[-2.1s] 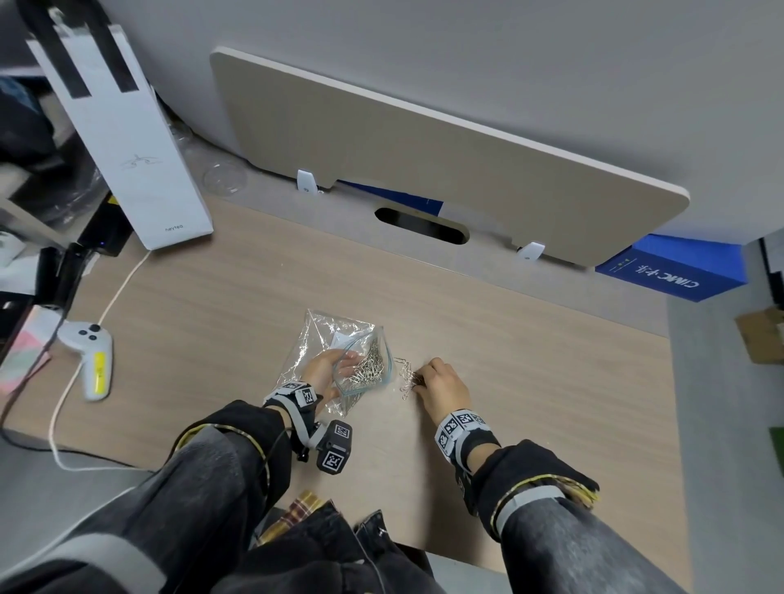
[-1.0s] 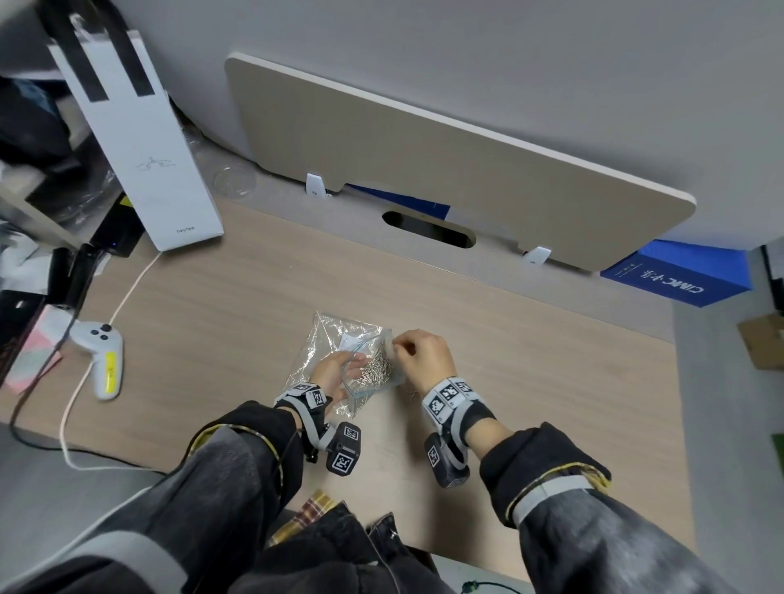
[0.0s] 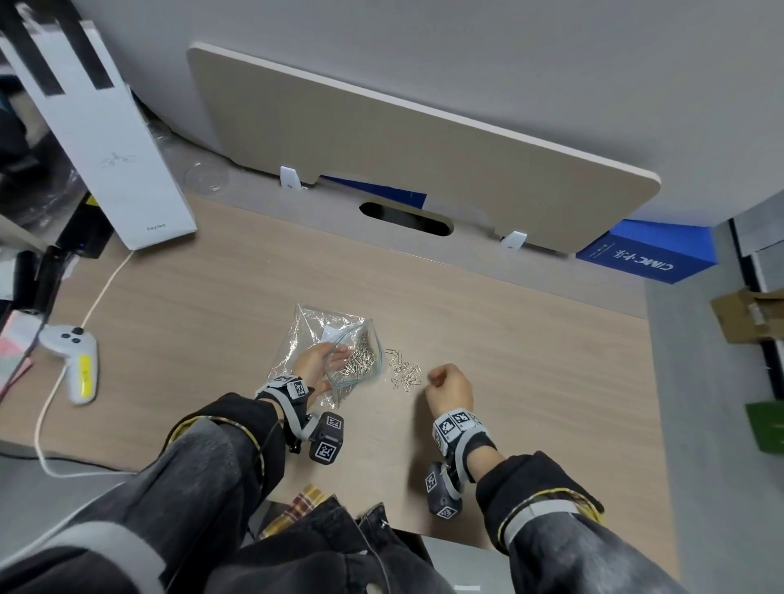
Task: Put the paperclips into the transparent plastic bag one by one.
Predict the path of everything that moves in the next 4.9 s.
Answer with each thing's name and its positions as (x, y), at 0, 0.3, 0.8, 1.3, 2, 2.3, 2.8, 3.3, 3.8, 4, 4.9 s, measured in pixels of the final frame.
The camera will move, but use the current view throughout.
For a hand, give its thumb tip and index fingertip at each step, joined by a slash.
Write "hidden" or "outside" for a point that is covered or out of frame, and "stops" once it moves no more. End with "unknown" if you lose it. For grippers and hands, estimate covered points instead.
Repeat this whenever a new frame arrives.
bunch of silver paperclips: (403, 371) (403, 371) (396, 361) (393, 360) (389, 349) (390, 351) (392, 355) (393, 364) (406, 373) (405, 375) (398, 374)
right hand: (438, 391)/(427, 380) (418, 383)/(414, 380) (386, 376)/(419, 361) (410, 368)/(406, 363) (395, 353)/(391, 347) (379, 340)/(368, 341) (393, 366)/(389, 344) (395, 361)/(395, 360) (405, 384)/(409, 356) (404, 393)/(411, 366) (414, 371)/(409, 368)

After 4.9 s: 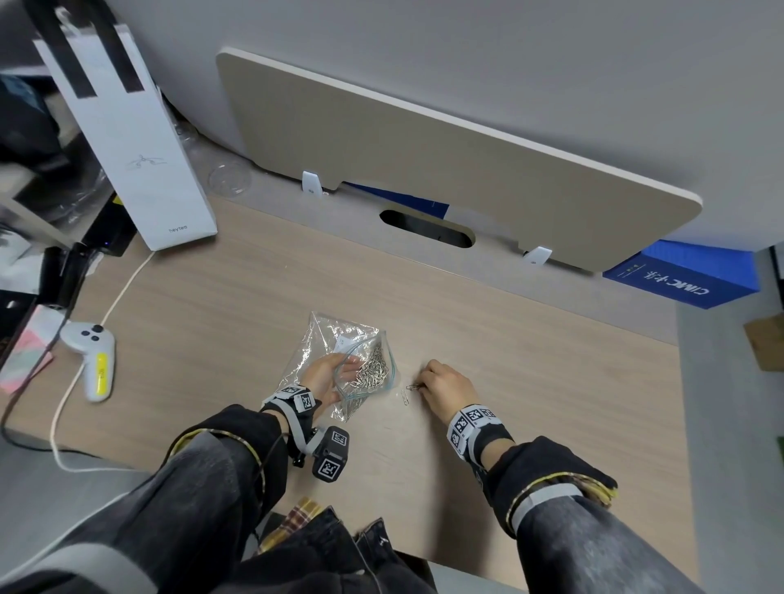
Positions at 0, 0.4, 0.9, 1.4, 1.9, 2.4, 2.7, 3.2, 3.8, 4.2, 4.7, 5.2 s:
bunch of silver paperclips: (410, 389) (410, 388) (402, 355) (411, 386) (421, 386) (420, 388) (422, 386) (421, 388) (408, 381) (411, 384) stops
right hand: (427, 388)/(422, 384) (424, 385)/(422, 379) (412, 367)/(412, 366) (432, 349)/(424, 345) (443, 390)/(423, 376) (424, 396)/(431, 385) (432, 390)/(435, 385) (433, 400)/(437, 397) (416, 380)/(418, 379) (396, 358)/(394, 359) (426, 383)/(430, 381) (427, 372)/(422, 372)

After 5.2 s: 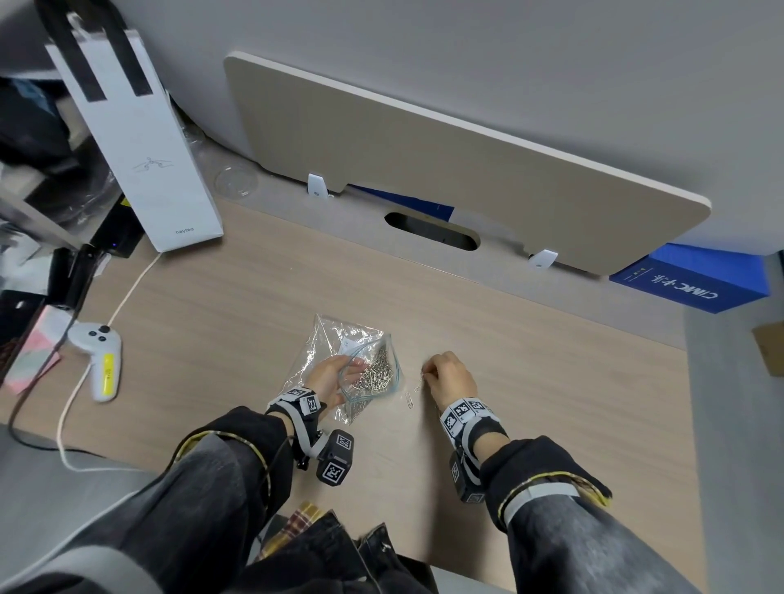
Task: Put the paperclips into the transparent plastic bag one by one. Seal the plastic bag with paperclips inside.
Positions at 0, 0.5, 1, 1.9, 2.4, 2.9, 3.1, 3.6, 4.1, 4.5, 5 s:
transparent zip plastic bag: (349, 360) (350, 361) (351, 360) (349, 361) (349, 360) (350, 361) (350, 362) (350, 362) (386, 347) (420, 325) (438, 330)
bunch of silver paperclips: (415, 389) (415, 391) (414, 392) (411, 370) (389, 359) hidden hidden hidden hidden hidden hidden
left hand: (351, 360)/(364, 365) (351, 359)/(364, 365) (350, 359)/(364, 366) (352, 360)/(364, 366) (351, 359)/(364, 366) (353, 361)/(366, 367) (354, 363)/(367, 369) (361, 367)/(366, 365) (379, 333)/(375, 335) (414, 296)/(410, 296) (436, 262)/(431, 282)
right hand: (431, 375)/(426, 375) (405, 399)/(419, 388) (422, 391)/(419, 390) (416, 372)/(421, 373) (401, 361)/(392, 360) (435, 409)/(443, 412) (436, 409)/(436, 411) (398, 356)/(409, 355) (430, 338)/(434, 342) (457, 282)/(460, 287) (477, 317)/(480, 319)

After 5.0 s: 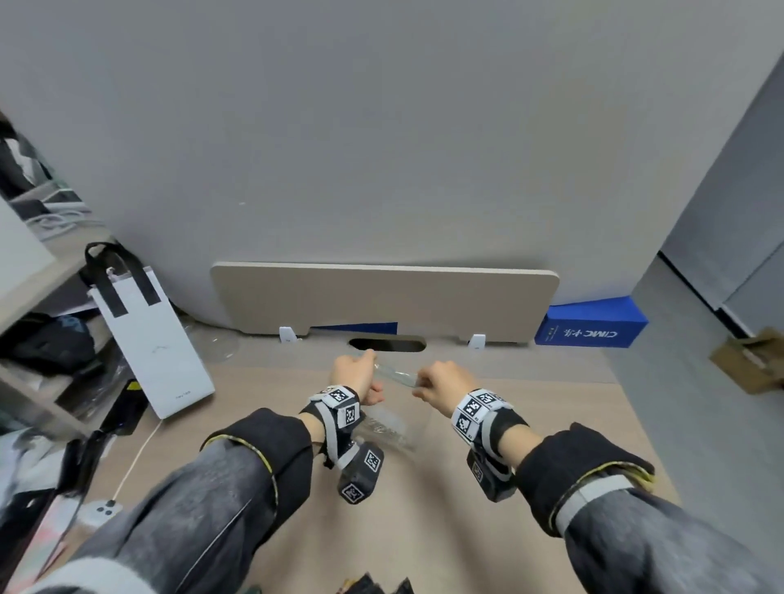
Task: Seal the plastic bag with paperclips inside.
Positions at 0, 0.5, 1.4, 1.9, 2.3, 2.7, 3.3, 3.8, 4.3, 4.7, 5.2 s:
transparent zip plastic bag: (390, 408) (423, 437) (423, 450) (420, 451) (422, 441) (425, 429) (423, 433) (416, 436) (413, 441) (412, 428) (420, 419)
left hand: (373, 357)/(374, 372) (417, 407)/(410, 407) (433, 410)/(429, 411) (432, 413)/(428, 412) (408, 402)/(402, 400) (391, 396)/(384, 396) (382, 406)/(379, 410) (400, 409)/(399, 402) (402, 409)/(396, 413) (387, 396)/(379, 399) (387, 388)/(383, 393)
right hand: (416, 390)/(421, 392) (443, 405)/(448, 412) (445, 416)/(452, 419) (438, 414)/(444, 416) (446, 408)/(454, 413) (453, 404)/(460, 410) (442, 409)/(449, 404) (425, 413)/(433, 414) (408, 406)/(414, 407) (439, 400)/(452, 404) (463, 393)/(479, 398)

